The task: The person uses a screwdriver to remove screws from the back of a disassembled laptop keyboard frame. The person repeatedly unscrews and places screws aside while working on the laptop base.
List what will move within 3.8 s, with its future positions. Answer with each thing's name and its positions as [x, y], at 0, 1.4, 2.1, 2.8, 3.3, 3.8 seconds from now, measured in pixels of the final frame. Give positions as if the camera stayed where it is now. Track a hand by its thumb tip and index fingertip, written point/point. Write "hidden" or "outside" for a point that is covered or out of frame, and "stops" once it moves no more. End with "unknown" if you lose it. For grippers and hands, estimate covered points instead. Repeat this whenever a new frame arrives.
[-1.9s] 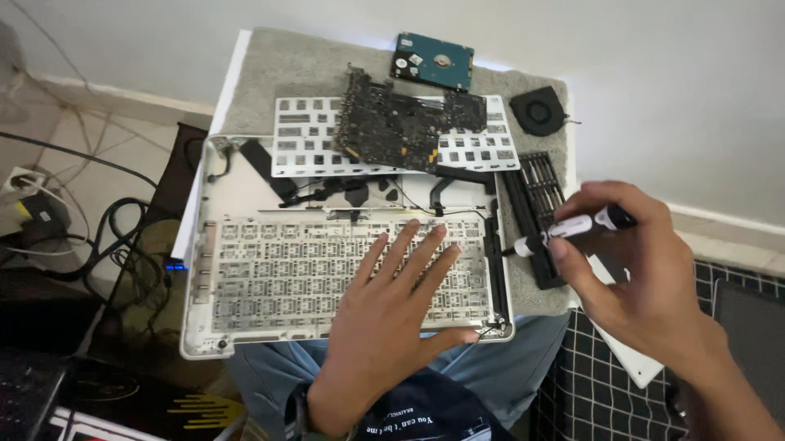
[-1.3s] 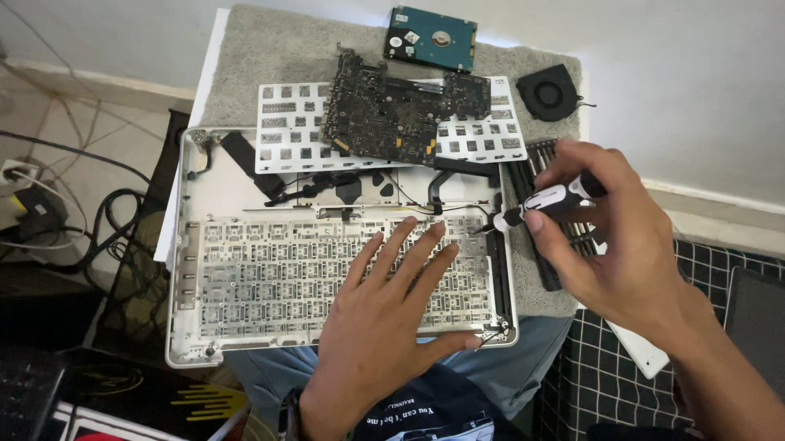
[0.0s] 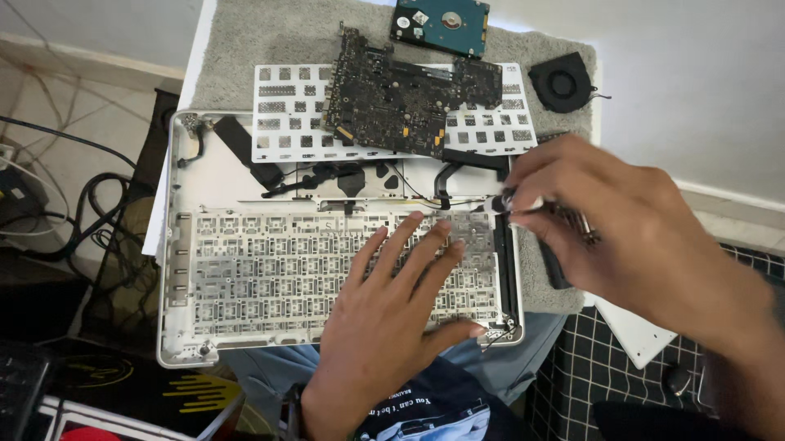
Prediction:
black and white screwdriver: [520, 202] [494, 177] [494, 169] [357, 198] [57, 315] outside
left hand: [484, 328]/[459, 248] [504, 196]/[489, 177] [512, 200]/[477, 192] [452, 253]/[426, 219] [166, 321]/[167, 281] outside
right hand: [521, 217]/[520, 197] [515, 188]/[501, 147] [554, 204]/[486, 168] [504, 239]/[475, 216] [311, 276]/[300, 252] [190, 118]/[194, 121]

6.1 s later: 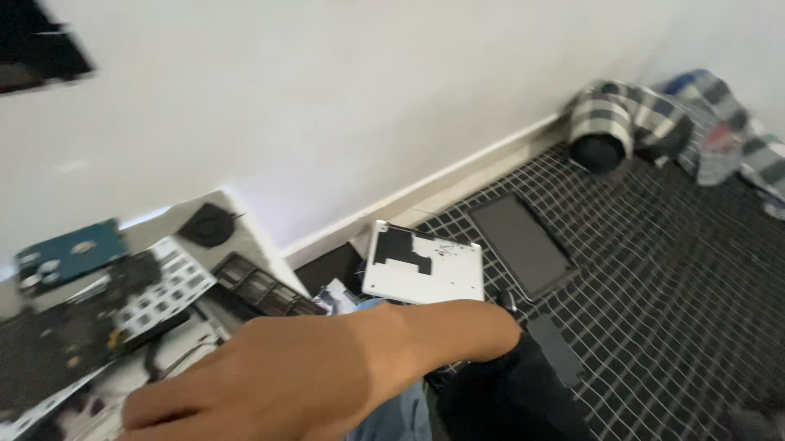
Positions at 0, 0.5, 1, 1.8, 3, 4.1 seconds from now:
black and white screwdriver: hidden hidden hidden [145, 342] [148, 370] [149, 348]
right hand: outside outside/[182, 425] outside [150, 361]/[130, 338] [166, 369]/[125, 382] [142, 383]/[169, 352]

